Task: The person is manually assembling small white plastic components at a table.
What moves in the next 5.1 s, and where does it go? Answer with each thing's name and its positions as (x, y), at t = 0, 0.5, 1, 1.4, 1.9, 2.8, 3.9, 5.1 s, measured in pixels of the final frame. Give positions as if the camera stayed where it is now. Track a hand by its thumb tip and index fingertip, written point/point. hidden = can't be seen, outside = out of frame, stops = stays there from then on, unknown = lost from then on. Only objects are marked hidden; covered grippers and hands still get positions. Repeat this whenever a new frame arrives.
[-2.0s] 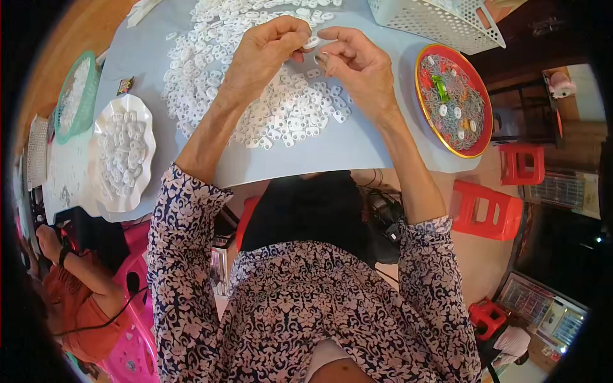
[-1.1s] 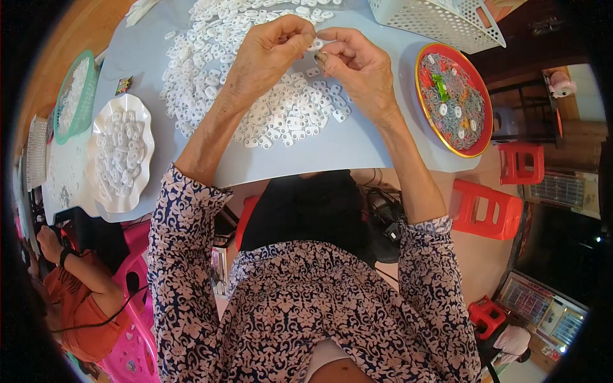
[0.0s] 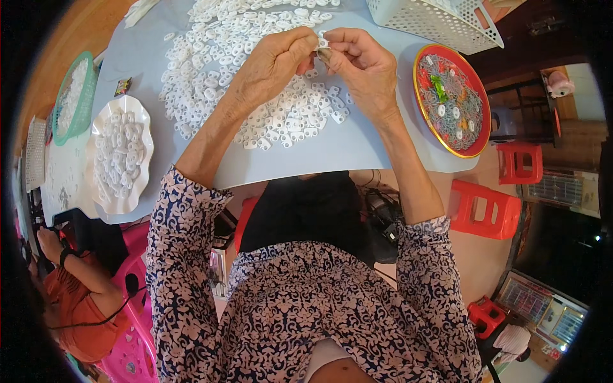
left hand: (312, 39)/(311, 59) (314, 42)/(305, 64) (314, 42)/(310, 63) (315, 42)/(312, 60) (315, 44)/(311, 63) (315, 46)/(309, 64) (316, 47)/(310, 66) (243, 6)/(259, 14)
right hand: (325, 53)/(326, 38) (325, 56)/(323, 39) (328, 52)/(327, 36) (326, 56)/(326, 38) (326, 54)/(327, 36) (314, 67)/(326, 50) (332, 50)/(325, 48) (341, 24)/(342, 21)

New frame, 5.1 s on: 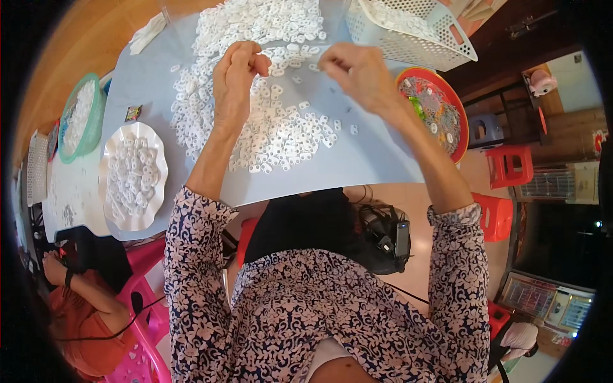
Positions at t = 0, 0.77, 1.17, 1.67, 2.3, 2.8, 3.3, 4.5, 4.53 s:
left hand: (248, 47)/(261, 54) (280, 59)/(287, 67) (278, 56)/(284, 64) (284, 63)/(289, 69) (292, 69)/(295, 75) (292, 70)/(298, 76) (290, 68)/(295, 75) (286, 65)/(291, 69) (285, 64)/(290, 69)
right hand: (331, 62)/(333, 58) (305, 84)/(304, 79) (298, 77)/(297, 71) (303, 67)/(300, 66) (304, 66)/(301, 68) (344, 79)/(344, 76) (345, 84)/(345, 83) (341, 75)/(338, 72) (336, 75)/(332, 72)

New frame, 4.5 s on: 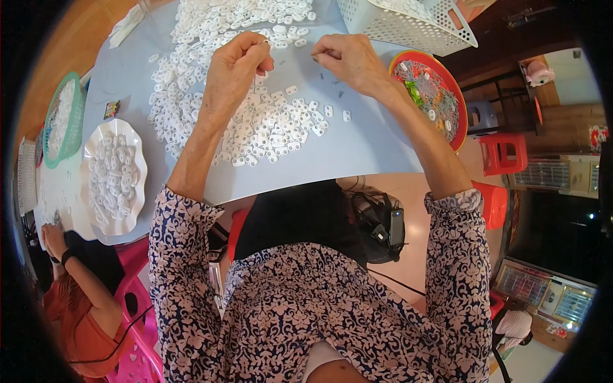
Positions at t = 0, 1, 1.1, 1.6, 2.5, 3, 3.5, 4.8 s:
small white plastic piece: hidden hidden hidden hidden (287, 58) (288, 59) (283, 55) (264, 74)
left hand: (266, 46)/(272, 51) (259, 41)/(266, 47) (259, 42)/(266, 48) (262, 47)/(270, 52) (281, 60)/(284, 65) (282, 60)/(287, 67) (282, 61)/(287, 64) (260, 79)/(258, 72)
right hand: (323, 56)/(319, 54) (289, 55)/(288, 52) (285, 53)/(284, 51) (289, 62)/(290, 58) (295, 53)/(293, 42) (294, 54)/(293, 57) (298, 49)/(294, 58) (296, 56)/(294, 55)

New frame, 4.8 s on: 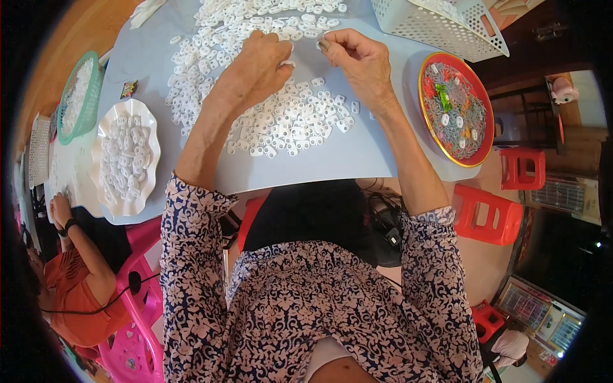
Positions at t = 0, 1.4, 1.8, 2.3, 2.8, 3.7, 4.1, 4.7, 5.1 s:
small white plastic piece: (289, 63) (305, 40) (310, 45) (306, 40) (303, 38) (314, 39) (314, 49) stops
left hand: (285, 67)/(283, 60) (294, 39)/(304, 41) (302, 45)/(309, 42) (296, 42)/(300, 37) (294, 37)/(301, 31) (304, 40)/(312, 54) (304, 43)/(304, 60) stops
right hand: (324, 47)/(322, 45) (324, 45)/(323, 36) (318, 50)/(315, 42) (322, 50)/(319, 41) (322, 50)/(320, 41) (321, 48)/(318, 33) (308, 63)/(312, 43) (308, 66)/(319, 57) (320, 49)/(315, 48)

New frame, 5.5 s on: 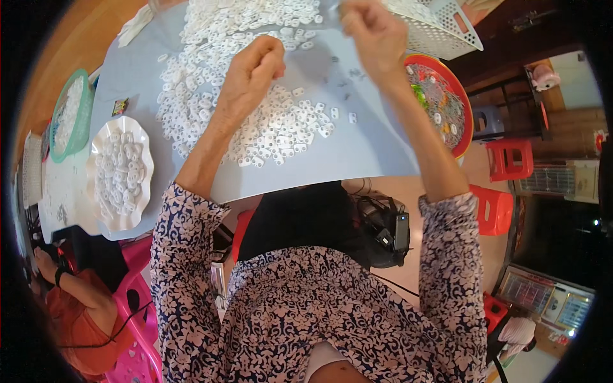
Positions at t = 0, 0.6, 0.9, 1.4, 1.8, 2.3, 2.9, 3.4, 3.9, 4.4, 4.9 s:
small white plastic piece: hidden hidden hidden hidden hidden hidden hidden hidden (311, 45) (289, 48) (291, 54)
left hand: (276, 52)/(281, 59) (265, 40)/(274, 49) (271, 41)/(279, 52) (281, 50)/(286, 56) (300, 64)/(301, 67) (296, 64)/(302, 66) (287, 58)/(294, 69) (293, 59)/(300, 71) (255, 37)/(272, 46) (267, 41)/(277, 50) (279, 51)/(289, 59)
right hand: (347, 14)/(343, 16) (339, 42)/(338, 39) (331, 76)/(330, 72) (325, 60)/(325, 59) (306, 55)/(304, 54) (307, 60)/(304, 56) (339, 71)/(343, 66) (308, 55)/(304, 54) (321, 46)/(324, 42) (298, 54)/(297, 49) (299, 61)/(294, 48)

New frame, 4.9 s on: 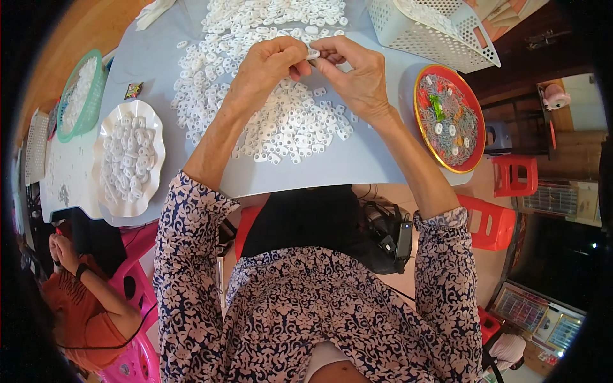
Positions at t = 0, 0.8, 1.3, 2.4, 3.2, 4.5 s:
small white plastic piece: (312, 54) (316, 55) (311, 61) (320, 66) (311, 53) (305, 50)
left hand: (300, 49)/(310, 58) (314, 62)/(318, 70) (303, 63)/(302, 67) (311, 64)/(315, 76) (300, 48)/(308, 54) (293, 44)/(303, 50)
right hand: (320, 61)/(316, 47) (329, 54)/(323, 51) (346, 73)/(344, 70) (331, 67)/(326, 70) (349, 59)/(348, 55) (371, 75)/(371, 71)

